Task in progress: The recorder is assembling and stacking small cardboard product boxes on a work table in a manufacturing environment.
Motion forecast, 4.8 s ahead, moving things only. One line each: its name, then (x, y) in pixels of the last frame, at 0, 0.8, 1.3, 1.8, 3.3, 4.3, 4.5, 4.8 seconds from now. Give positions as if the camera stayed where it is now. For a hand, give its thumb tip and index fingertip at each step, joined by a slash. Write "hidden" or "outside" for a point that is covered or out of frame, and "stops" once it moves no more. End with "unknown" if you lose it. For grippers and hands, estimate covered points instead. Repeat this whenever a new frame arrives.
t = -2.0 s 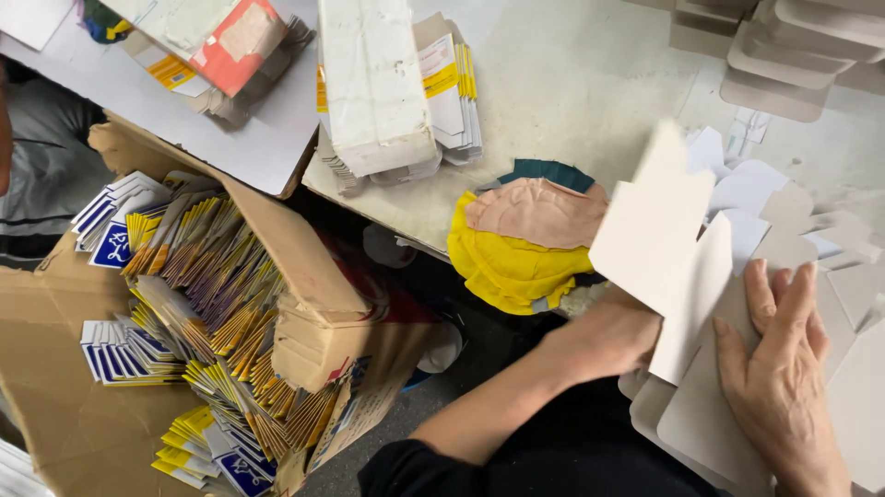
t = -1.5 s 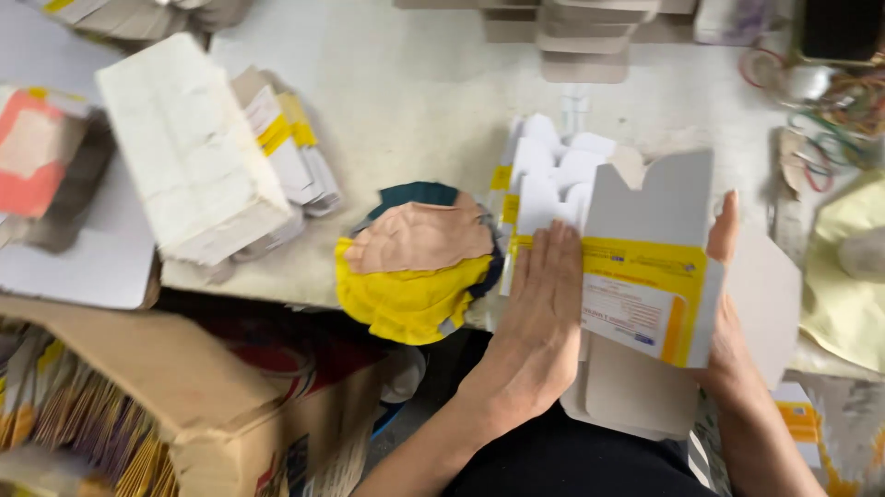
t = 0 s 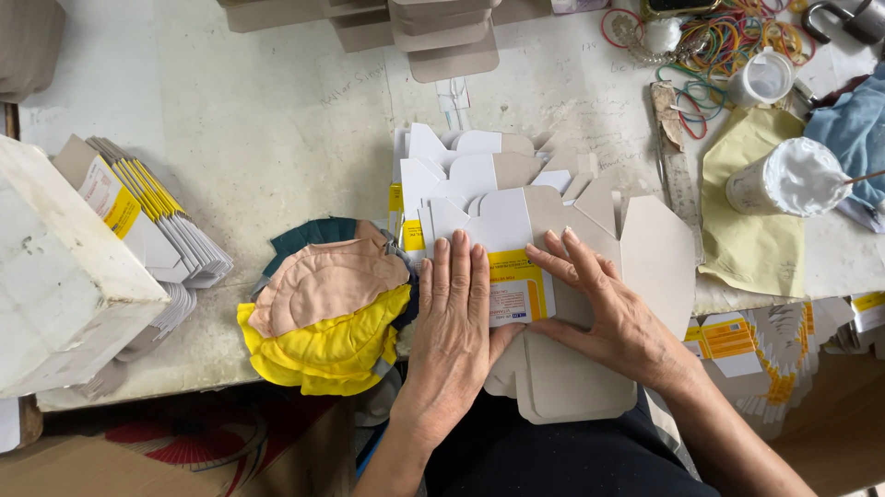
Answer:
right hand: (536, 325)/(566, 227) (538, 324)/(561, 229) (536, 322)/(563, 220) (697, 262)/(723, 188) (570, 278)/(539, 252) (605, 319)/(551, 302) (593, 288)/(542, 260) (593, 316)/(551, 307)

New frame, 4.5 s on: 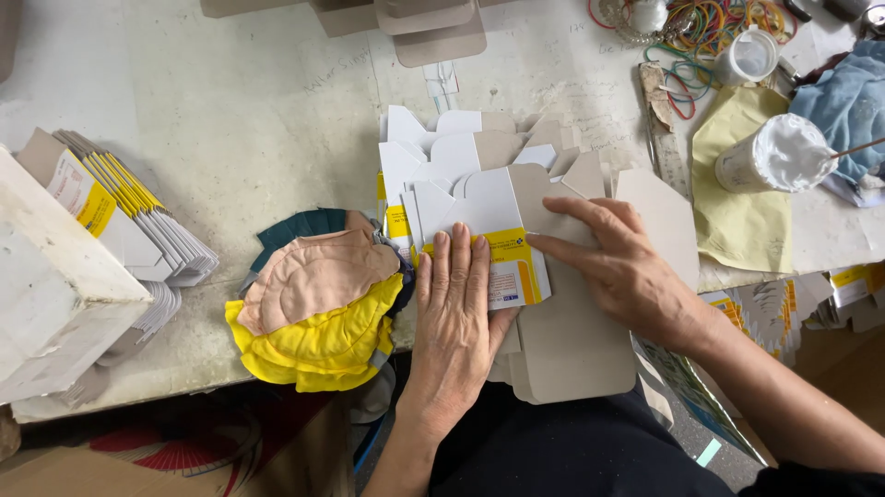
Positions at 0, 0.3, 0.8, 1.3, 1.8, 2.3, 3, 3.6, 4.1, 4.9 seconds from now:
white and yellow cardboard box blank: (550, 269) (553, 267) (550, 265) (553, 269) (554, 270) (554, 269) (532, 267) (528, 262) (525, 265) (515, 265)
left hand: (517, 308)/(477, 242) (517, 308)/(477, 243) (517, 307)/(476, 243) (516, 306)/(476, 242) (516, 307)/(477, 244) (516, 311)/(476, 245) (512, 309)/(479, 241) (499, 297)/(478, 235) (508, 311)/(493, 243) (541, 298)/(522, 248)
right hand: (588, 270)/(536, 243) (589, 298)/(548, 290) (591, 292)/(541, 275) (598, 292)/(545, 272) (587, 255)/(541, 231) (692, 271)/(687, 244) (564, 268)/(600, 196) (555, 264)/(572, 206) (555, 272)/(576, 199) (566, 251)/(569, 188)

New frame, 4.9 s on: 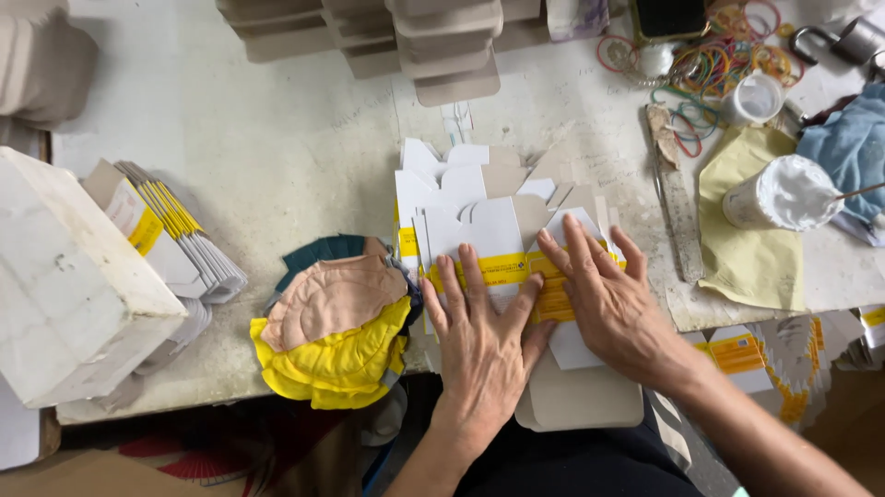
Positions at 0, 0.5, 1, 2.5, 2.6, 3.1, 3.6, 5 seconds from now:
left hand: (553, 323)/(535, 274) (551, 325)/(539, 275) (548, 316)/(536, 270) (519, 325)/(485, 266) (518, 323)/(485, 268) (522, 326)/(487, 269) stops

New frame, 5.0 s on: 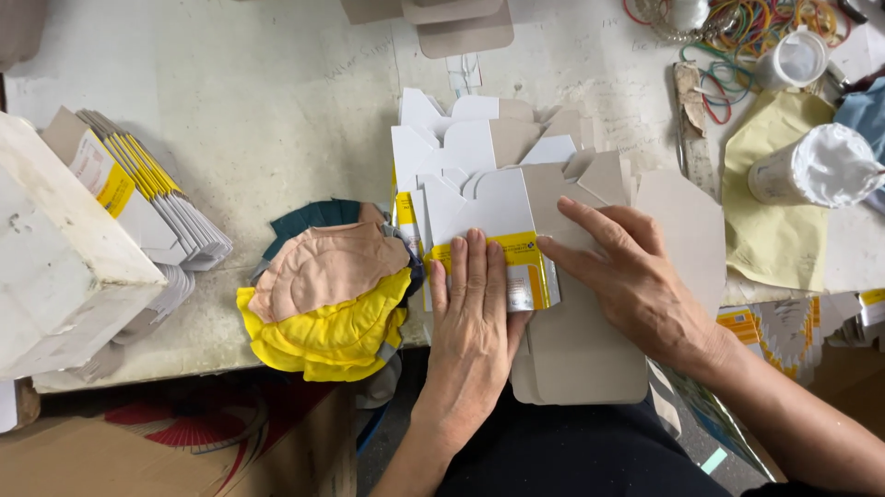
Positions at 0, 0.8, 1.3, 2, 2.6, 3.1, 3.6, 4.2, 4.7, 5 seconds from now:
white and yellow cardboard box blank: (564, 268) (568, 270) (567, 269) (541, 271) (535, 270) stops
left hand: (529, 308)/(491, 247) (530, 311)/(489, 247) (525, 311)/(491, 245) (525, 310)/(495, 251) (527, 314)/(495, 249) (525, 315)/(494, 250) (524, 308)/(494, 248) (527, 313)/(496, 247) (526, 312)/(506, 250) (401, 297)/(372, 248)
right hand: (604, 274)/(546, 244) (615, 299)/(568, 272) (579, 306)/(609, 204) (600, 283)/(673, 184) (565, 265)/(602, 199) (570, 343)/(580, 250) (579, 354)/(566, 251) (567, 303)/(559, 234) (553, 281)/(574, 209) (551, 278)/(583, 203)

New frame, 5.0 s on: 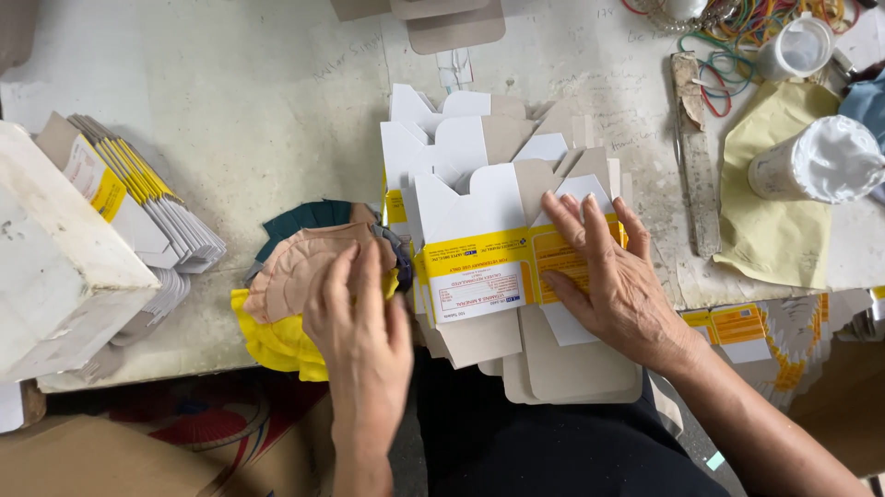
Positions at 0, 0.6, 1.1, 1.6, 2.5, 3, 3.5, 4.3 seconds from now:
yellow, peach and teal cloth pad: (315, 287) (429, 257) (429, 271) (307, 322) (280, 248) stops
left hand: (397, 295)/(368, 246) (511, 266)/(527, 209) (518, 273)/(517, 222) (351, 342)/(376, 295) (547, 298)/(527, 245) (541, 294)/(524, 241) (521, 320)/(520, 245) (516, 309)/(508, 243)
right hand: (550, 276)/(580, 201) (552, 275)/(579, 195) (566, 265)/(574, 203) (566, 263)/(578, 200) outside outside (574, 275)/(605, 186) (558, 279)/(583, 203)

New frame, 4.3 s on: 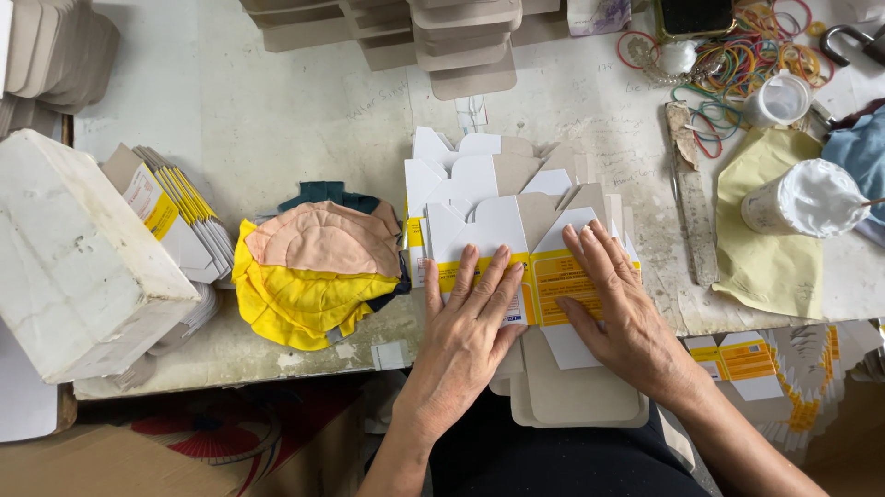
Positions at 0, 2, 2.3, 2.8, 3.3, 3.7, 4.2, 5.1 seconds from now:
white and yellow cardboard box blank: hidden hidden (524, 284) (521, 289) (559, 288) (554, 285) (554, 284) (570, 291)
left hand: (525, 333)/(517, 270) (541, 318)/(542, 283) (525, 345)/(526, 317) (503, 356)/(504, 346) (469, 332)/(473, 263) (506, 325)/(487, 264) (513, 326)/(491, 264) (512, 333)/(510, 283)
right hand: (564, 304)/(585, 232) (587, 49)/(609, 50) (620, 399)/(580, 315) (548, 319)/(551, 256) (567, 309)/(605, 234) (533, 326)/(567, 245) (533, 324)/(557, 247) (858, 278)/(819, 234)

